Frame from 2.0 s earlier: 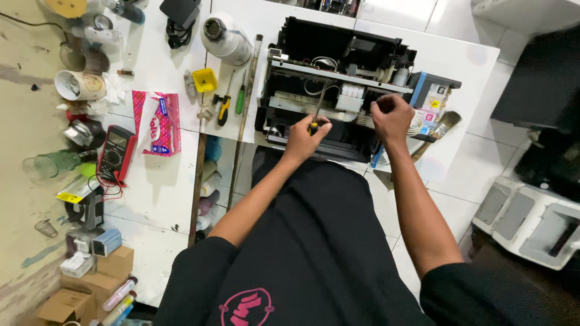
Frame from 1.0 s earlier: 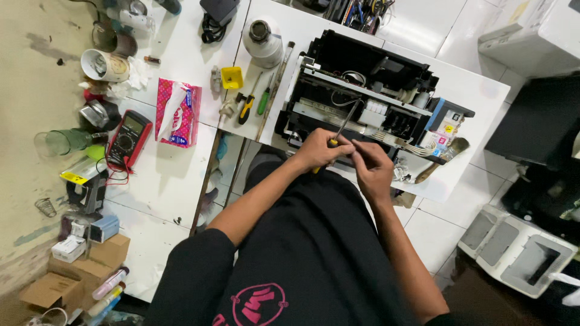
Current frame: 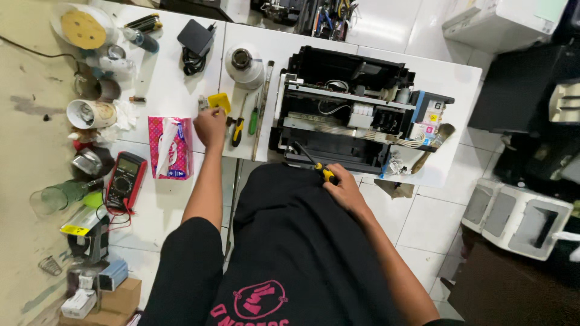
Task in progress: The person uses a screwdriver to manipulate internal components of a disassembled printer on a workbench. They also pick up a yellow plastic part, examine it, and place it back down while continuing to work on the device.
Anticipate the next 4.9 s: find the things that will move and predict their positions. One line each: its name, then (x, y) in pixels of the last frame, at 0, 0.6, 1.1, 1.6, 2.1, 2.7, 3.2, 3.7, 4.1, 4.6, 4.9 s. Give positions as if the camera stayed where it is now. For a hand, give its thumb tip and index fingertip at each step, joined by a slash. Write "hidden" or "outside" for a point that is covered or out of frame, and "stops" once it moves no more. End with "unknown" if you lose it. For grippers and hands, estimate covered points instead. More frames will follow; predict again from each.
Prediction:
large yellow and black screwdriver: (318, 166) (336, 168) (366, 142) (449, 163) (490, 195) (488, 177) (489, 173) (489, 173) (490, 172) (475, 157) (476, 159)
small yellow plastic container: (218, 103) (232, 100) (291, 132) (369, 174) (401, 177) (393, 169) (394, 165) (395, 166) (396, 165) (394, 161) (395, 160)
left hand: (223, 112)/(223, 113) (237, 112)/(235, 114) (290, 150)/(288, 149) (367, 196)/(373, 179) (400, 193)/(403, 157) (392, 186)/(396, 149) (393, 181)/(396, 144) (391, 185)/(395, 145) (392, 186)/(395, 143) (395, 185)/(390, 132) (397, 183)/(390, 130)
right hand: (325, 185)/(322, 175) (333, 190)/(330, 180) (341, 147)/(342, 160) (383, 177)/(397, 190) (419, 186)/(430, 203) (415, 180)/(415, 188) (418, 176)/(418, 183) (416, 178)/(415, 184) (418, 175)/(420, 183) (415, 170)/(416, 181) (415, 167)/(417, 178)

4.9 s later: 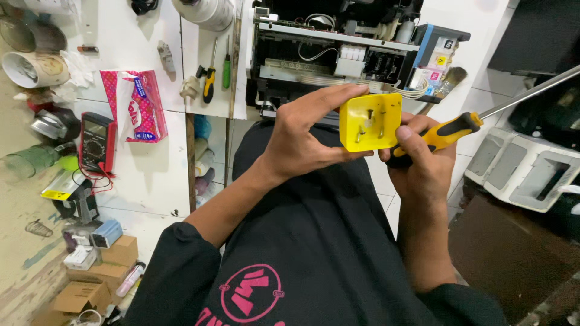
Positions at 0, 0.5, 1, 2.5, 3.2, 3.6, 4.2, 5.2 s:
large yellow and black screwdriver: (476, 120) (472, 122) (456, 124) (425, 122) (478, 91) (475, 68) (465, 63) (377, 119)
small yellow plastic container: (371, 122) (380, 112) (374, 116) (381, 113) (445, 66) (441, 63) (445, 63) (448, 61)
left hand: (371, 151)/(363, 82) (385, 109)/(365, 131) (369, 103)/(362, 106) (366, 109)/(366, 105) (350, 95)/(346, 89) (343, 93)/(340, 89) (349, 81)/(343, 76) (342, 61)/(347, 62)
right hand: (398, 129)/(401, 142) (392, 129)/(397, 145) (378, 125)/(382, 142) (374, 115)/(377, 131) (443, 78)/(446, 89) (444, 73)/(446, 78) (447, 73)/(451, 84) (374, 135)/(382, 112)

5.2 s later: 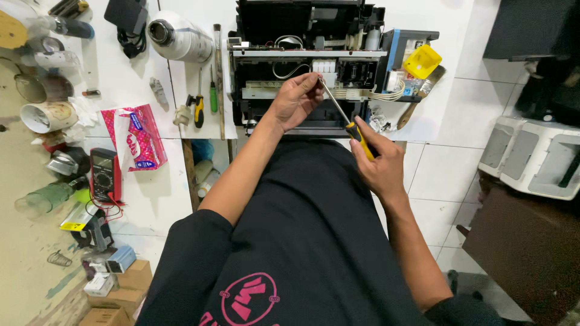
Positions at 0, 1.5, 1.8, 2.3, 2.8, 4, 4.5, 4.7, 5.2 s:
large yellow and black screwdriver: (351, 126) (370, 107) (369, 105) (367, 103) (367, 102) (368, 96) stops
left hand: (316, 76)/(322, 76) (329, 110)/(330, 110) stops
right hand: (351, 141)/(354, 119) (368, 115)/(371, 102) (368, 112)/(370, 98) (367, 111)/(370, 98) (366, 109)/(369, 96) (370, 104)/(370, 91) stops

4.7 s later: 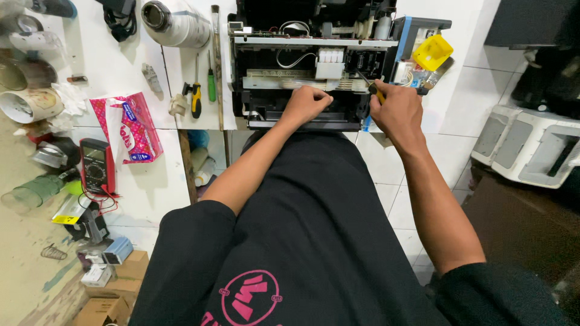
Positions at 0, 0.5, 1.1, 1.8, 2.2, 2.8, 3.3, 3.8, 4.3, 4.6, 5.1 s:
large yellow and black screwdriver: (373, 88) (373, 89) (372, 88) (369, 78) (367, 66) (375, 74) stops
right hand: (376, 97)/(376, 83) (376, 97)/(376, 84) (373, 95)/(373, 82) (370, 85)/(369, 79) (380, 79)/(374, 76) (376, 81)/(377, 69) stops

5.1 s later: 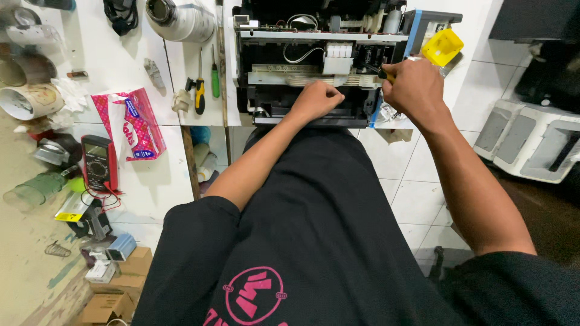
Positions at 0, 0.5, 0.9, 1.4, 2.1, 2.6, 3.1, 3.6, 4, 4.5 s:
large yellow and black screwdriver: (384, 73) (382, 73) (379, 71) (378, 71) (375, 65) (386, 48) (390, 50) (390, 43) (392, 49) (388, 50)
left hand: (344, 95)/(342, 105) (344, 95)/(342, 105) (349, 95)/(345, 106) (348, 94)/(346, 101) (371, 82)/(380, 66) (376, 56)/(373, 52) (371, 56)/(368, 54) (373, 58)/(371, 57) (371, 54)/(369, 53) (376, 61)/(372, 62)
right hand: (386, 81)/(386, 66) (385, 79)/(385, 64) (379, 78)/(379, 64) (381, 77)/(380, 69) (389, 66)/(392, 71) (384, 61)/(400, 49) (380, 58)/(406, 53) (383, 52)/(402, 47) (380, 50)/(407, 46) (376, 63)/(390, 38)

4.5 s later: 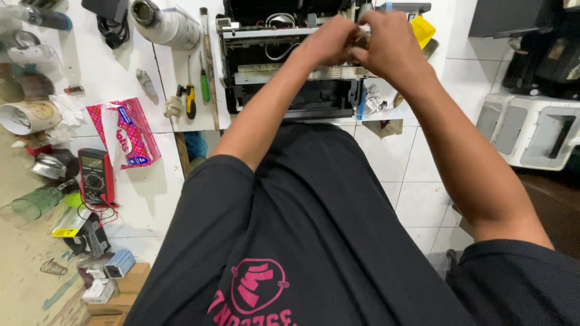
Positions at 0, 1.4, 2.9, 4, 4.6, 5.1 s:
large yellow and black screwdriver: (362, 39) (364, 39) (347, 50) hidden (350, 51) (352, 53)
left hand: (353, 52)/(349, 52) (358, 48)/(343, 48) (309, 91)/(309, 85) (321, 122)/(314, 109) stops
right hand: (351, 52)/(362, 27) (359, 44)/(368, 30) (358, 46)/(364, 64) (364, 39)/(373, 48) (352, 47)/(358, 60) (366, 64)/(368, 63)

